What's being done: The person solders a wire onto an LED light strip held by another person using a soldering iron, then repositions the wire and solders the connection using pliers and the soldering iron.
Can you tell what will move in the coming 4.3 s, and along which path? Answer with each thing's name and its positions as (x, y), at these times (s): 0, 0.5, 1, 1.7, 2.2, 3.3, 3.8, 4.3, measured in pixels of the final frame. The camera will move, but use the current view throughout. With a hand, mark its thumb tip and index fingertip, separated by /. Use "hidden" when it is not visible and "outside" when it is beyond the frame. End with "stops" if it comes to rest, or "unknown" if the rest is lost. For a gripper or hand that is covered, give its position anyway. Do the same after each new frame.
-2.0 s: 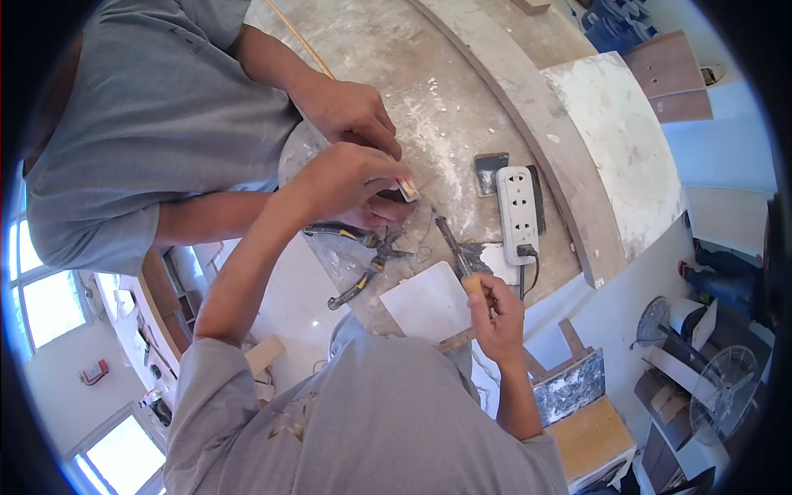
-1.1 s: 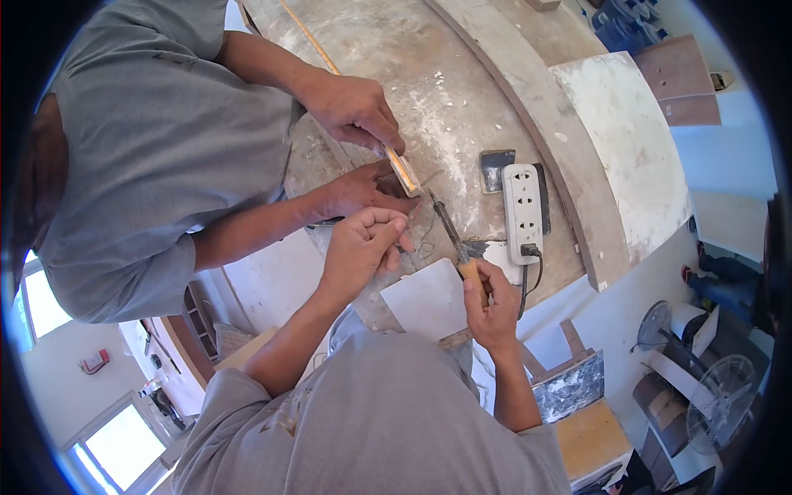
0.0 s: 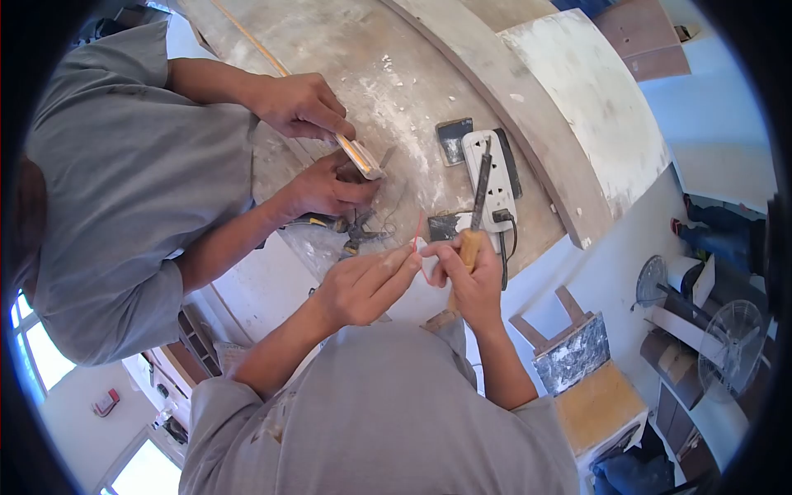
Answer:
soldering iron with wooden handle: (475, 223) (473, 217) (471, 215) (453, 212) (456, 197) (435, 224) (424, 227) (422, 228)
short red wire: (417, 235) (422, 233) (415, 242) (388, 257) (400, 233) (365, 217) stops
left hand: (405, 264)/(414, 254) (398, 258)/(408, 247) (392, 252)/(409, 264) (370, 285)/(367, 284) (387, 249)/(395, 247) (359, 224)/(362, 226) (359, 224)/(358, 230) (363, 218)/(363, 229)
right hand: (441, 247)/(453, 246) (412, 241)/(439, 237) (412, 237)/(418, 230) (406, 224)/(404, 227) (405, 201)/(404, 205) (436, 254)/(448, 223) (430, 253)/(439, 227) (429, 252)/(438, 228)

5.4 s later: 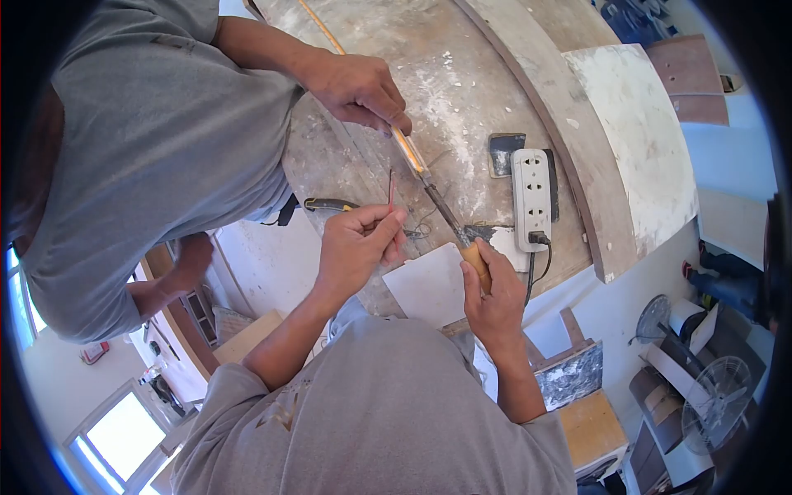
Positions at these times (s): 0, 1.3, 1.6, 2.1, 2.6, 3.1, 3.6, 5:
short red wire: (391, 204) (407, 213) (407, 216) (411, 217) (413, 218) (417, 216) (417, 221) (421, 212)
left hand: (399, 215)/(405, 215) (406, 204)/(410, 218) (403, 202)/(412, 213) (409, 203)/(415, 214) (410, 202)/(417, 214) (418, 204)/(424, 216) stops
right hand: (466, 265)/(480, 239) (467, 267)/(479, 244) (466, 267)/(478, 244) (464, 267)/(478, 243) (467, 267)/(478, 242) (466, 266)/(479, 238) (471, 267)/(482, 237) (480, 268)/(496, 239)

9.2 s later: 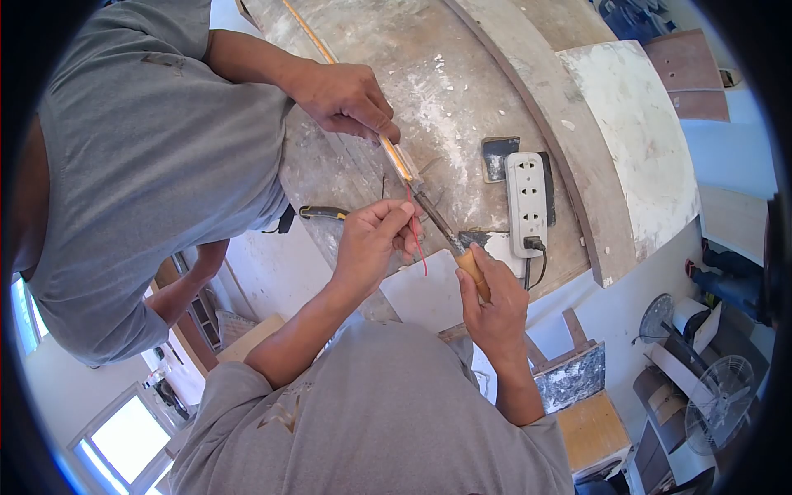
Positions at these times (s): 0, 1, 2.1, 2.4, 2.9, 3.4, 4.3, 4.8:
left hand: (405, 205)/(419, 212) (411, 222)/(414, 232) stops

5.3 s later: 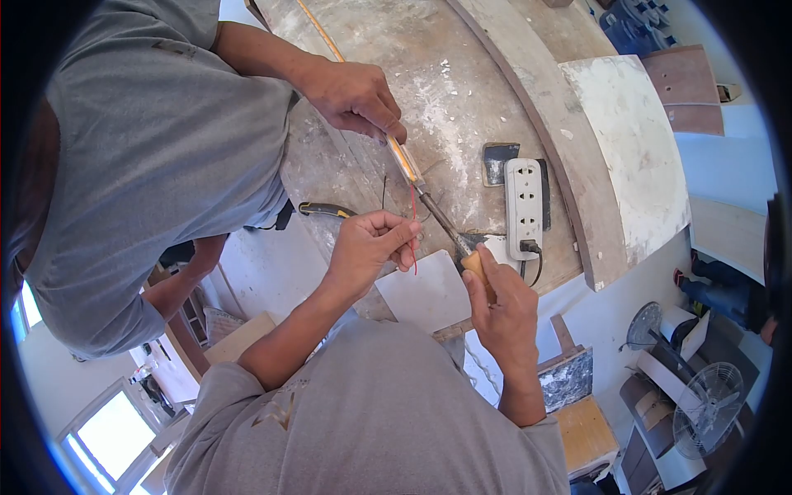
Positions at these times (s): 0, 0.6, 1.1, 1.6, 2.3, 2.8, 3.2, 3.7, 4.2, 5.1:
left hand: (414, 224)/(413, 233) (415, 223)/(413, 235) (416, 224)/(414, 235) (414, 222)/(414, 233) (412, 222)/(412, 233) (410, 222)/(409, 234) (404, 218)/(407, 232) (404, 216)/(407, 231) stops

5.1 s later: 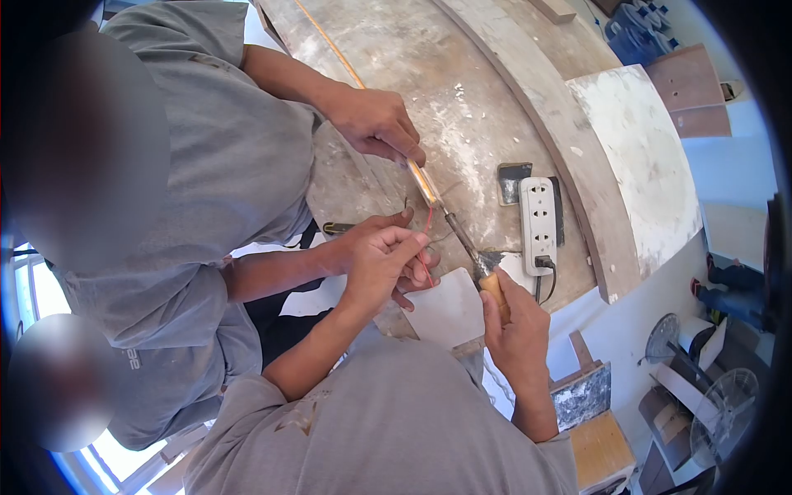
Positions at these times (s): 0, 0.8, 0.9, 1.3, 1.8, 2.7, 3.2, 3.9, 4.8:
soldering iron with wooden handle: (480, 265) (485, 263) (484, 263) (486, 264) (484, 265) (498, 263) (501, 258) (497, 266) (480, 263)
left hand: (420, 233)/(424, 253) (427, 240)/(429, 256) (430, 242)/(430, 258) (434, 242)/(434, 261) (438, 243)/(437, 263) (447, 257)/(444, 270) (447, 265)/(443, 279) (428, 281)/(422, 271) (381, 231)/(372, 234)
right hand: (483, 296)/(498, 266) (488, 293)/(503, 265) (488, 294)/(503, 265) (488, 294)/(503, 267) (487, 294)/(501, 266) (501, 296)/(515, 273) (503, 291)/(517, 269) (498, 298)/(513, 274) (485, 292)/(498, 267)

